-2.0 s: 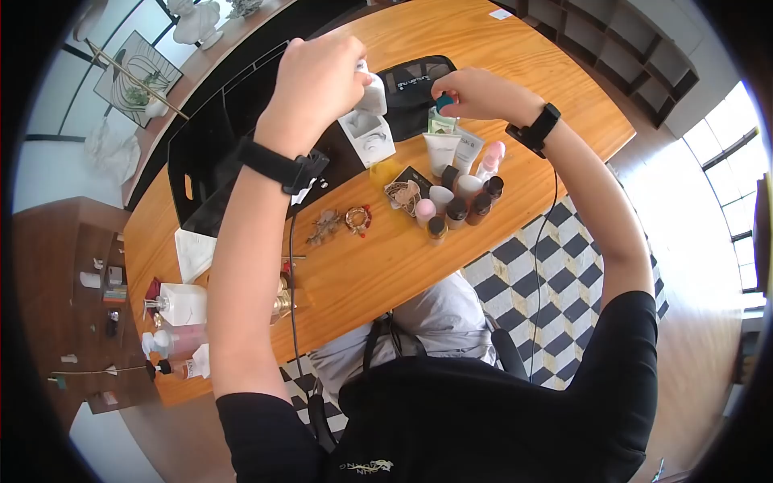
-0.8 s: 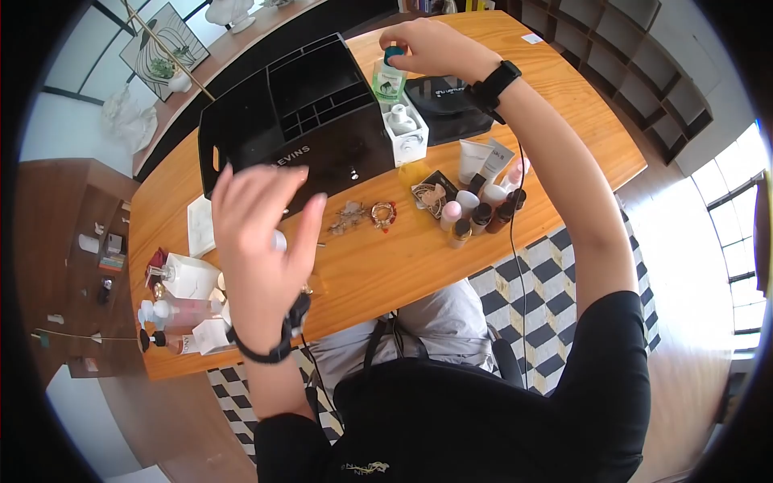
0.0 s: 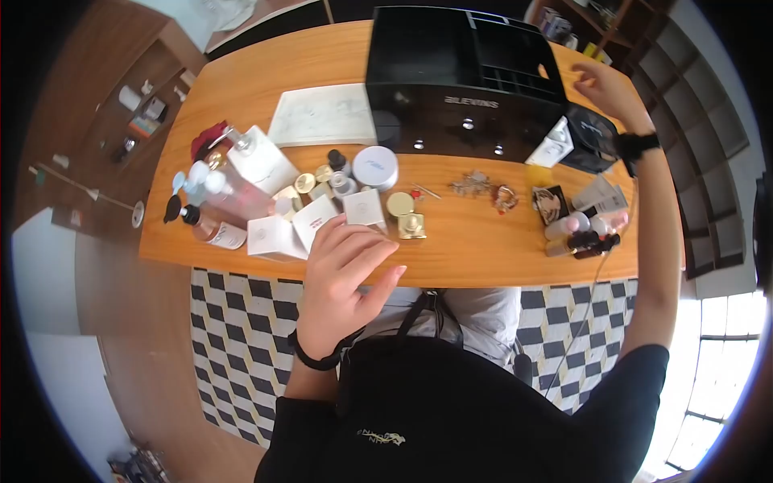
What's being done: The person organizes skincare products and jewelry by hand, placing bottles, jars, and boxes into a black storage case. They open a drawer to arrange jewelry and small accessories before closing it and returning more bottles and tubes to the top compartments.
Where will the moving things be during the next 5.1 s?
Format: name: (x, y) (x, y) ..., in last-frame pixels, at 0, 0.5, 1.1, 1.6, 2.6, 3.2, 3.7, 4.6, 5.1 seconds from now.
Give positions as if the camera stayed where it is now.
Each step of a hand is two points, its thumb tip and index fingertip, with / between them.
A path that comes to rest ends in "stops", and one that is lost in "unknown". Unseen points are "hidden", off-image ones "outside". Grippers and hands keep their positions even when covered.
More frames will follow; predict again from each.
clear pink pump bottle: (242, 199) (242, 199) (229, 197) (221, 182) (299, 85) (316, 75) (306, 74) stops
white square pump dispenser: (261, 161) (261, 161) (261, 164) (268, 131) (352, 79) (351, 81) (343, 77) (327, 69) (327, 69)
brown bottle with black pump: (217, 229) (217, 229) (217, 229) (217, 229) (217, 229) (217, 229) (217, 229) (204, 232) (267, 102)
light blue pump bottle: (194, 187) (194, 187) (194, 187) (194, 187) (194, 187) (194, 187) (194, 187) (165, 190) (172, 212)
left hand: (396, 268)/(391, 249) (210, 220)/(196, 204) (204, 187)/(201, 167) (194, 167)/(190, 152) (286, 62)/(288, 47) (306, 51)/(308, 27) (160, 172)/(152, 149) (182, 196)/(184, 175) (178, 202)/(176, 184)
right hand: (575, 85)/(574, 67) (345, 61)/(331, 39) (236, 134)/(242, 131) (249, 86)/(252, 80) (352, 35)/(350, 31) (344, 30)/(346, 35) (259, 60)/(275, 46) (181, 216)/(183, 195) (239, 75)/(252, 49)

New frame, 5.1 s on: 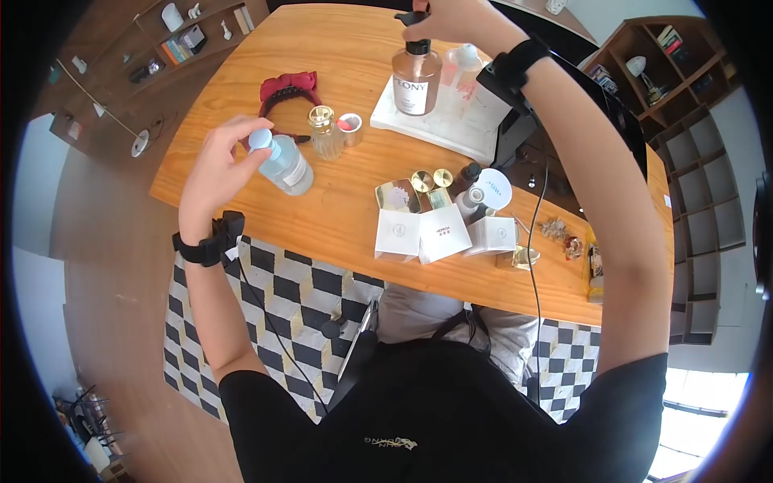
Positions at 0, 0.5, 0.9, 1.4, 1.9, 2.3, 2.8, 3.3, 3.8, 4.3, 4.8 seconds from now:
brown bottle with black pump: (415, 80) (416, 73) (418, 64) (412, 61) stops
light blue pump bottle: (285, 165) (335, 116) (412, 86) (439, 91) (455, 91) (464, 74) (464, 74) (464, 74) (464, 74) (442, 91) (455, 103)
ribbed glass bottle with gold top: (325, 133) (325, 133) (325, 133) (325, 133) (325, 133) (325, 133) (329, 130) (366, 94) (396, 87) (400, 91) (412, 96)
small cup with red applicator: (349, 128) (349, 128) (349, 128) (349, 128) (349, 128) (349, 128) (344, 128) (464, 126) (473, 136) (482, 134) (482, 134)
left hand: (266, 151)/(269, 126) (299, 103)/(316, 75) (399, 67)/(401, 50) (419, 72)/(423, 57) (436, 69)/(450, 49) (315, 113)/(313, 85) (328, 133)/(325, 105) (365, 94)/(365, 68) (397, 82)/(403, 61) (401, 89)/(405, 67) (413, 91)/(418, 69)
right hand: (410, 38)/(428, 18) (420, 44)/(429, 27) (420, 26)/(430, 5) (452, 51)/(456, 28) (494, 67)/(494, 45) (378, 127)/(379, 99) (346, 138)/(352, 124) (469, 130)/(474, 120) (484, 129)/(486, 129) (441, 75)/(438, 56) (463, 85)/(453, 65)

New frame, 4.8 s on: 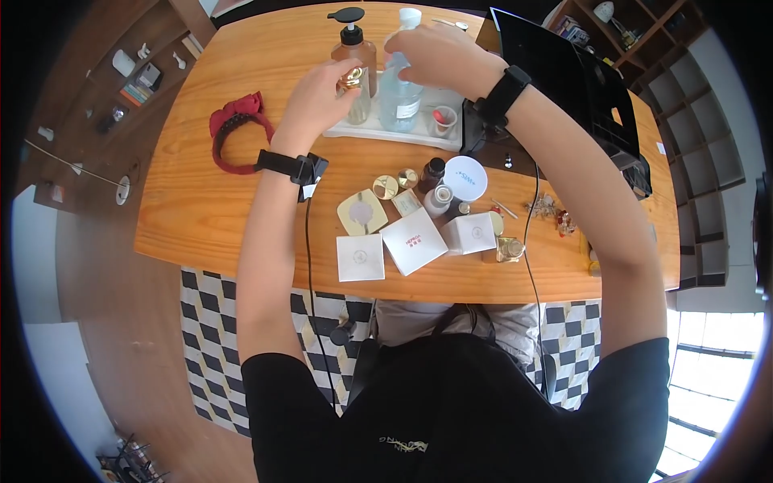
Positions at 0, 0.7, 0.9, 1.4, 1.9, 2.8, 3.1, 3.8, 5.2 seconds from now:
tall white and brown box: (360, 258) (360, 258) (360, 258) (360, 258) (362, 258) (443, 151) (573, 20) (510, 28) (523, 11)
slim white and brown box: (470, 233) (470, 233) (470, 233) (470, 233) (463, 247) (538, 227) (585, 241) (619, 223) (555, 41)
left hand: (356, 91)/(357, 66) (321, 228)/(299, 188) (350, 280)/(314, 221) (384, 282)/(321, 223) (367, 281)/(335, 225) (427, 194)/(416, 76) (567, 28)/outside (517, 26)/outside (431, 266)/(411, 220)
right hand: (409, 73)/(393, 53) (630, 231)/(639, 161) (576, 250)/(582, 200) (494, 253)/(500, 210) (461, 266)/(456, 218) (552, 258)/(576, 210) (593, 269)/(622, 225) (622, 249)/(651, 206) (539, 245)/(547, 206)

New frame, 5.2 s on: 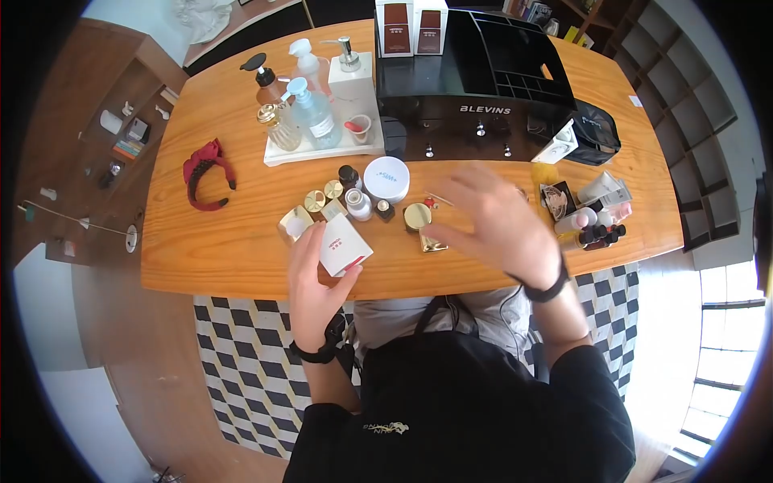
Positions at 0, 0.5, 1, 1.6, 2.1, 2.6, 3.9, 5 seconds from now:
wide white box with red panel: (343, 245) (343, 245) (327, 204) (432, 41) (407, 58) stops
square gold dropper bottle: (432, 240) (431, 237) (435, 238) (431, 241) (433, 240) (432, 239) (455, 14) (456, 16)
left hand: (354, 265)/(323, 226) (358, 258)/(331, 220) (331, 236)/(320, 156) (431, 55)/(462, 7) (401, 62)/(428, 29) (400, 66)/(416, 18) (313, 279)/(298, 261) (320, 256)/(294, 223)
right hand: (432, 226)/(432, 185) (429, 249)/(435, 229) (435, 248)/(440, 227) (436, 253)/(442, 235) (437, 252)/(441, 232) (433, 253)/(434, 231) (453, 10)/(453, 4) (417, 234)/(413, 208)

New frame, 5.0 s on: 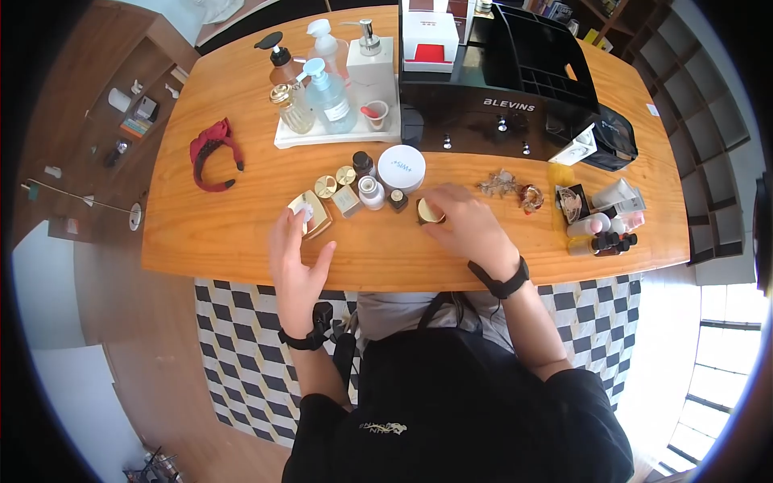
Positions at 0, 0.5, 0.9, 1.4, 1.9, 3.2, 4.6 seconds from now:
square perfume bottle with pale cap: (310, 215) (314, 215) (292, 201) (498, 38) (483, 49) stops
round jar with gold lid: (429, 211) (436, 215) (463, 217) (464, 218) (463, 218) (468, 218) (445, 182)
left hand: (328, 245)/(303, 208) (317, 233)/(309, 192) (295, 223)/(285, 176) (482, 52)/(515, 16) (468, 54)/(496, 25) (343, 245)/(334, 212) (332, 252)/(320, 223)
right hand: (430, 227)/(428, 201) (436, 229)/(439, 207) (470, 230)/(467, 210) (467, 233)/(468, 207) (470, 233)/(469, 206) (472, 233)/(468, 209) (461, 193)/(461, 180)

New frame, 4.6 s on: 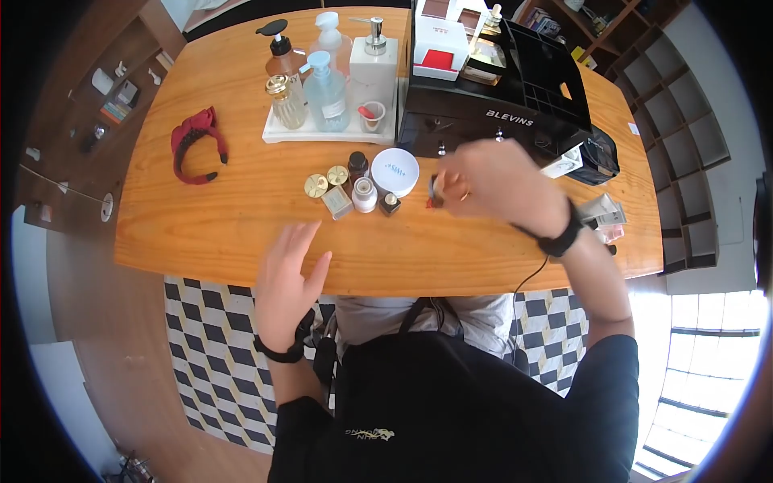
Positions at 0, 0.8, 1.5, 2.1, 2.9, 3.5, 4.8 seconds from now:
round jar with gold lid: (444, 188) (443, 204) (442, 218) (442, 218) (438, 216) (463, 204) (480, 78)
small dark bottle with black cap: (358, 165) (358, 165) (384, 68) (427, 59) stops
white bottle with silver cap: (364, 194) (362, 198) (473, 62) (450, 66) stops
left hand: (324, 254)/(313, 223) (345, 172)/(359, 153) (366, 63)/(386, 36) (421, 51)/(438, 35) (352, 135)/(358, 93) (303, 229)/(293, 208) (304, 225)/(299, 198)
right hand: (459, 200)/(460, 187) (369, 204)/(363, 183) (481, 56)/(487, 36) (449, 63)/(449, 40) (451, 245)/(444, 215) (471, 214)/(472, 206) (419, 142)/(423, 137)

